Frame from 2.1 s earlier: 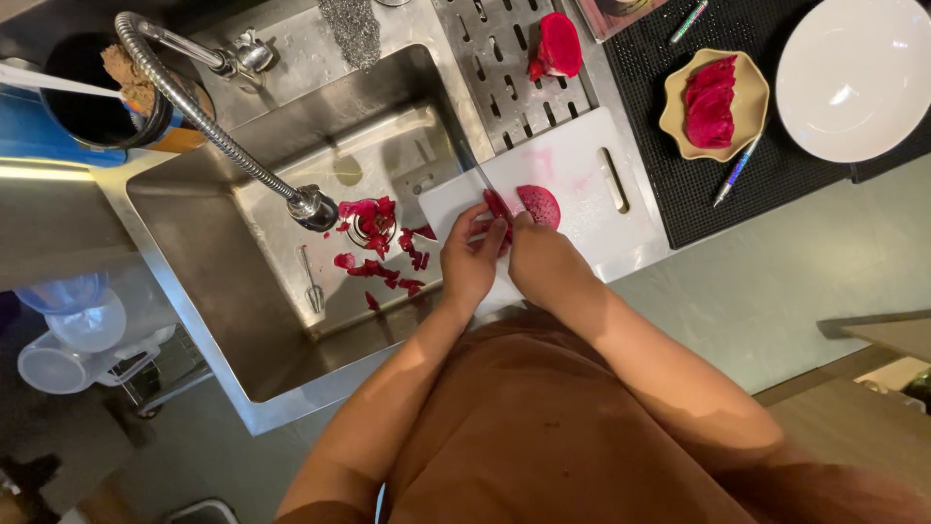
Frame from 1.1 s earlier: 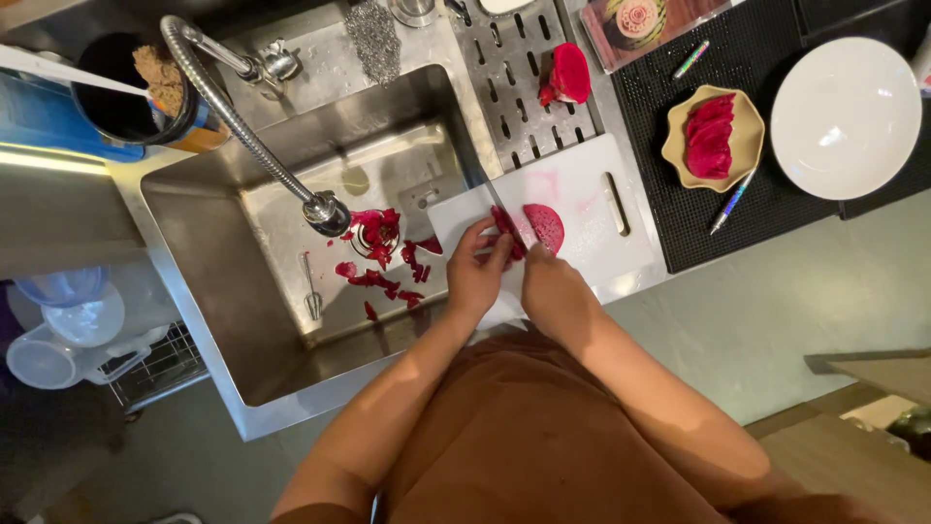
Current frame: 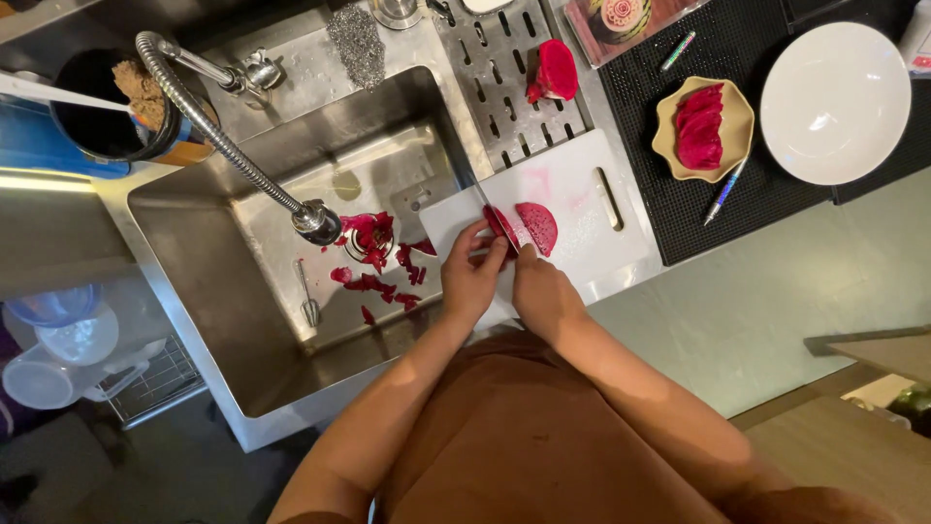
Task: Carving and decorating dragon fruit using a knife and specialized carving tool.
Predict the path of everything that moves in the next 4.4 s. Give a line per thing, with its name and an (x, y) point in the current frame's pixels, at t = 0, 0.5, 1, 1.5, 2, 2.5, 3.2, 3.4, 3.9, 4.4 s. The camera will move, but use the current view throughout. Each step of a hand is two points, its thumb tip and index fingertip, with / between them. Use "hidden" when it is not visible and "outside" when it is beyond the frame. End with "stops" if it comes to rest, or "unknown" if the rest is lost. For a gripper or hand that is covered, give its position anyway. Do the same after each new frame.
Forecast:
cleaver with wooden handle: (499, 221) (528, 271) (576, 302) (625, 192) (622, 201) stops
pen-shaped metallic carving knife: (723, 192) (723, 192) (723, 192) (723, 192) (723, 192) (723, 192) (723, 192) (723, 192) (730, 180) (773, 227)
half-moon dragon fruit slice: (506, 229) (507, 228) (509, 233) (509, 233) (507, 220) (498, 246) (504, 237) stops
half-moon dragon fruit slice: (496, 229) (497, 230) (492, 235) (476, 242) (447, 245) (426, 244) (581, 172) (585, 175) (559, 182) (559, 182)
left hand: (501, 242)/(489, 222) (504, 242)/(480, 222) (491, 241)/(475, 226) (464, 249)/(459, 233) (429, 251)/(431, 235) (411, 249)/(411, 231) (572, 160)/(575, 152) (581, 157)/(586, 153) (493, 269)/(487, 222) (500, 264)/(490, 228)
right hand: (527, 274)/(529, 265) (555, 319)/(562, 316) (613, 308)/(624, 294) (622, 242)/(643, 210) (505, 232)/(516, 212) (505, 244)/(496, 234) (730, 212)/(714, 191) (741, 201)/(724, 182) (742, 198)/(723, 179) (757, 230)/(778, 219)

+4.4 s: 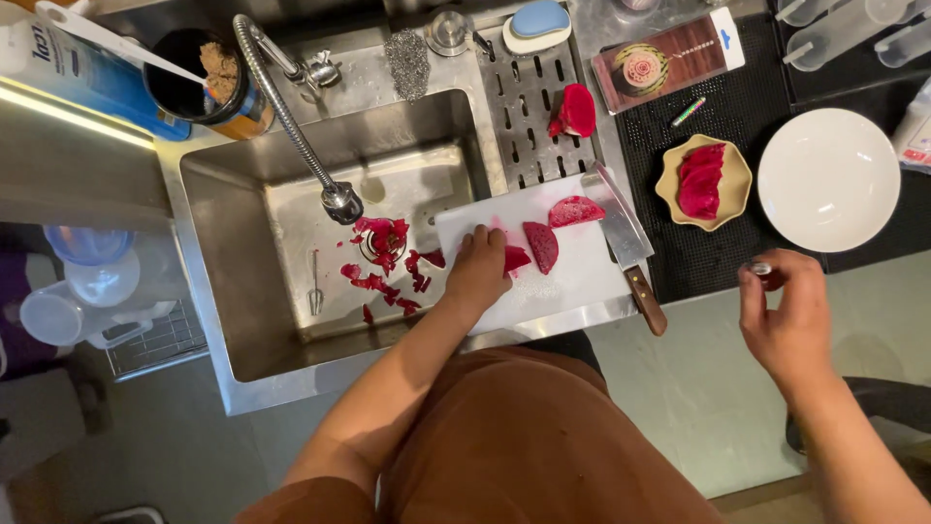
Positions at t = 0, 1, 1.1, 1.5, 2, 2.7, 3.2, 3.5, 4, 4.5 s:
pen-shaped metallic carving knife: (759, 269) (695, 218) (694, 218) (687, 206) (592, 253) (563, 261) (565, 282) (558, 275) (547, 273) (551, 263)
half-moon dragon fruit slice: (512, 259) (503, 271) (513, 275) (487, 253) (459, 270) (490, 274) stops
left hand: (503, 281)/(498, 245) (511, 279)/(509, 260) (518, 286)/(511, 257) (486, 302)/(462, 240) (461, 313)/(434, 252) (488, 299)/(464, 267) (483, 307)/(461, 279) stops
right hand: (745, 272)/(764, 263) (707, 227)/(695, 217) (693, 241)/(689, 220) (664, 229)/(665, 221) (568, 253)/(554, 253) (530, 274)/(526, 264) (533, 295)/(529, 283) (526, 292)/(522, 279) (515, 291)/(512, 280) (518, 283)/(515, 272)

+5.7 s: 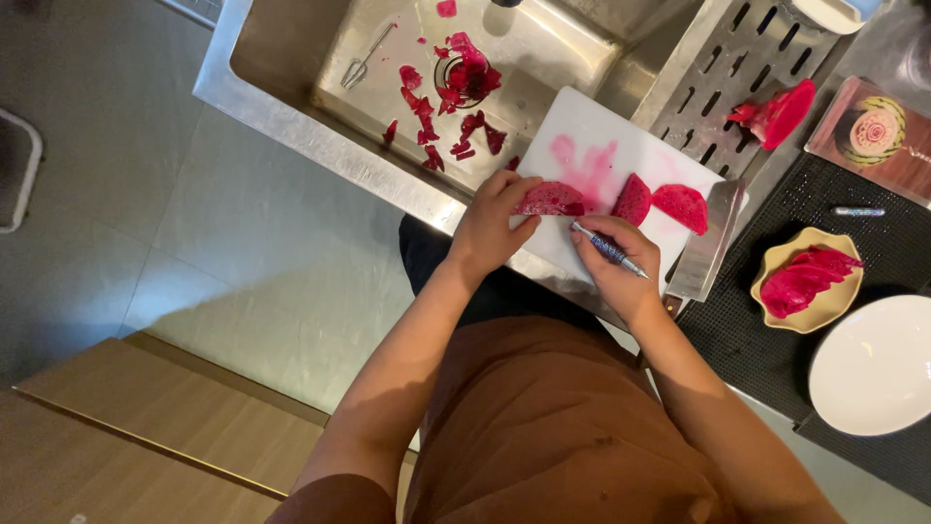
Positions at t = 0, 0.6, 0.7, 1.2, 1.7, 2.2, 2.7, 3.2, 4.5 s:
pen-shaped metallic carving knife: (607, 247) (606, 249) (606, 249) (604, 248) (595, 244) (608, 253) (631, 268) (621, 262) (610, 260)
half-moon dragon fruit slice: (551, 199) (551, 199) (551, 200) (549, 200) (547, 200) (551, 201) (560, 199) (569, 204) (569, 205)
left hand: (536, 220)/(537, 181) (537, 220)/(537, 182) (536, 221)/(537, 182) (540, 223)/(537, 182) (541, 219)/(537, 183) (541, 218)/(537, 184) (548, 223)/(541, 177) (558, 240)/(559, 177) (563, 243)/(566, 180)
right hand: (576, 238)/(582, 224) (575, 238)/(581, 225) (576, 237)/(581, 225) (573, 236)/(579, 223) (568, 234)/(573, 220) (580, 242)/(584, 229) (600, 252)/(608, 239) (597, 245)/(607, 233) (587, 242)/(597, 228)

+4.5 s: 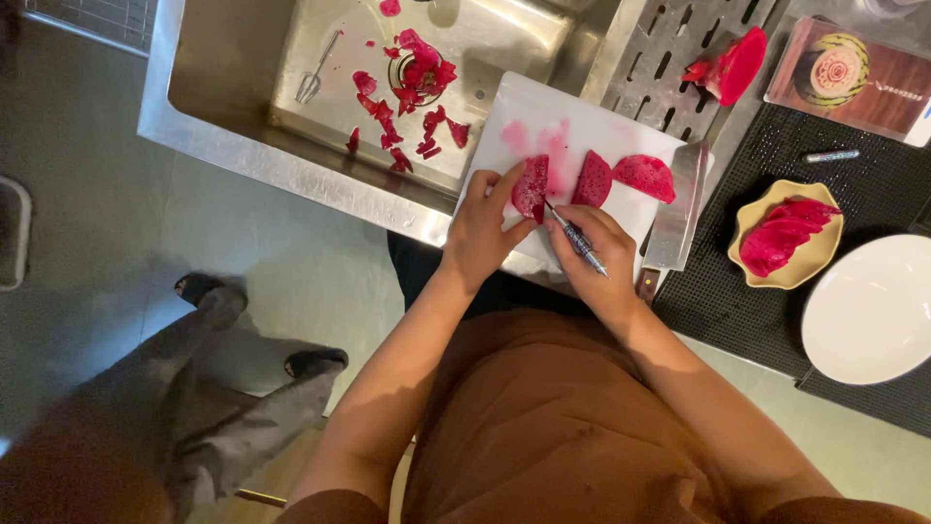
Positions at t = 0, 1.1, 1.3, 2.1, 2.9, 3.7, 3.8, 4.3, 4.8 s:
pen-shaped metallic carving knife: (576, 239) (589, 264) (585, 261) (573, 254) (570, 252) (571, 266) (572, 266) (597, 275) (634, 312)
left hand: (531, 227)/(522, 163) (521, 225)/(536, 155) (520, 226)/(554, 150) (527, 228)/(520, 163) (527, 229)/(522, 164) (530, 228)/(523, 165) (530, 227)/(523, 165) (546, 237)/(522, 164) (549, 227)/(554, 159)
right hand: (550, 224)/(559, 208) (565, 245)/(571, 232) (561, 243)/(569, 232) (549, 234)/(558, 220) (544, 230)/(552, 218) (549, 248)/(555, 233) (549, 249)/(556, 233) (575, 256)/(582, 246) (613, 288)/(621, 279)

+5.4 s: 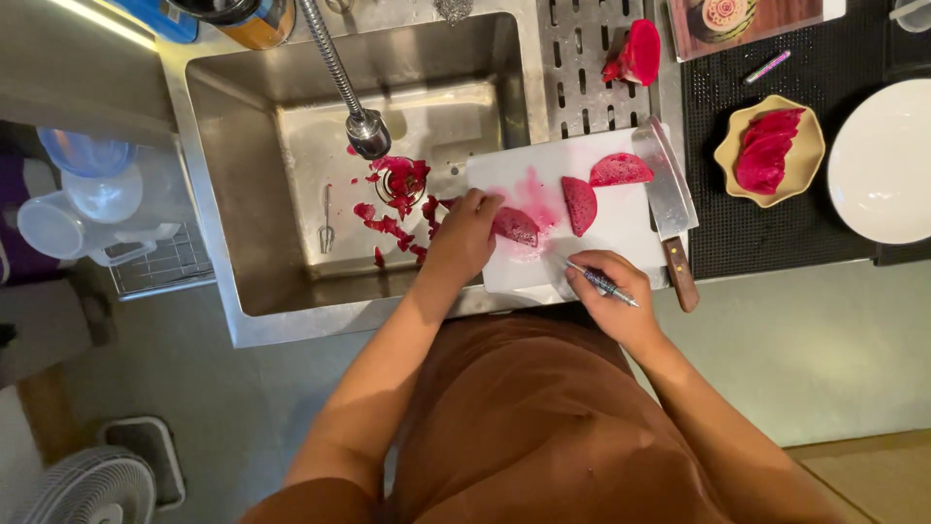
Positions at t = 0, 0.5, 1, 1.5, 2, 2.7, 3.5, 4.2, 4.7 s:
pen-shaped metallic carving knife: (598, 281) (577, 274) (559, 265) (556, 263) (550, 265) (544, 266) (548, 269) (561, 274) (649, 300)
left hand: (489, 236)/(499, 200) (494, 241)/(494, 204) (501, 239)/(494, 205) (506, 250)/(496, 207) (503, 247)/(509, 209) (511, 229)/(518, 229) (508, 232)/(520, 227) (504, 230)/(517, 225) (506, 228)/(515, 216)
right hand: (571, 273)/(574, 260) (550, 265)/(553, 254) (534, 259)/(538, 246) (531, 256)/(534, 243) (524, 256)/(528, 244) (523, 260)/(524, 243) (527, 263)/(528, 248) (540, 268)/(540, 254) (627, 270)/(629, 258)

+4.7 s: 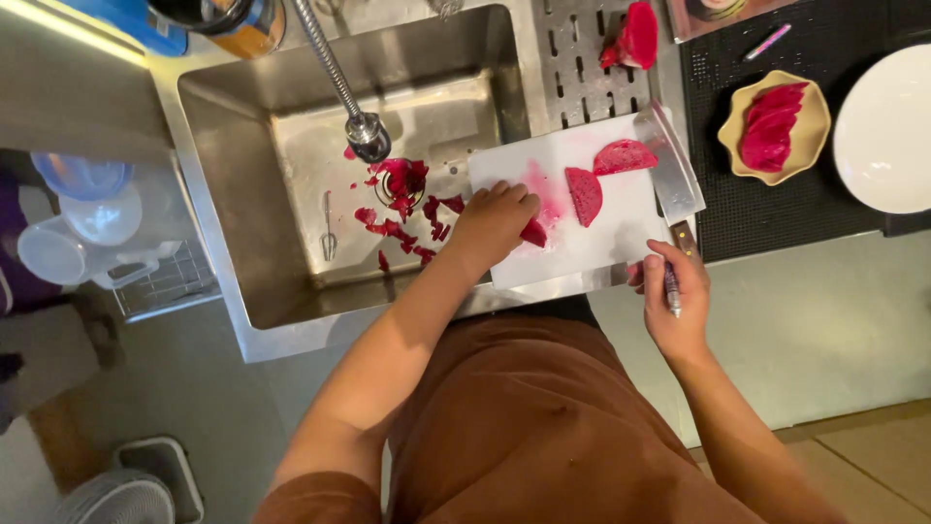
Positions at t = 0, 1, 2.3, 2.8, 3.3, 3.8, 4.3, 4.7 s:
pen-shaped metallic carving knife: (671, 287) (611, 225) hidden hidden hidden hidden hidden hidden
half-moon dragon fruit slice: (532, 231) (523, 230) (627, 228) (672, 227) (676, 232) (697, 231) stops
left hand: (518, 225)/(526, 211) (522, 231)/(519, 215) (610, 217)/(612, 198) (658, 225)/(658, 199) (666, 230)/(666, 206) (696, 229)/(687, 193) (687, 230)/(682, 204) (686, 230)/(685, 203)
right hand: (646, 258)/(647, 245) (603, 253)/(615, 218) (668, 215)/(656, 209) (707, 210)/(684, 210) (705, 211)/(688, 216) (716, 209)/(702, 195) (724, 211)/(703, 201) (727, 218)/(706, 214)

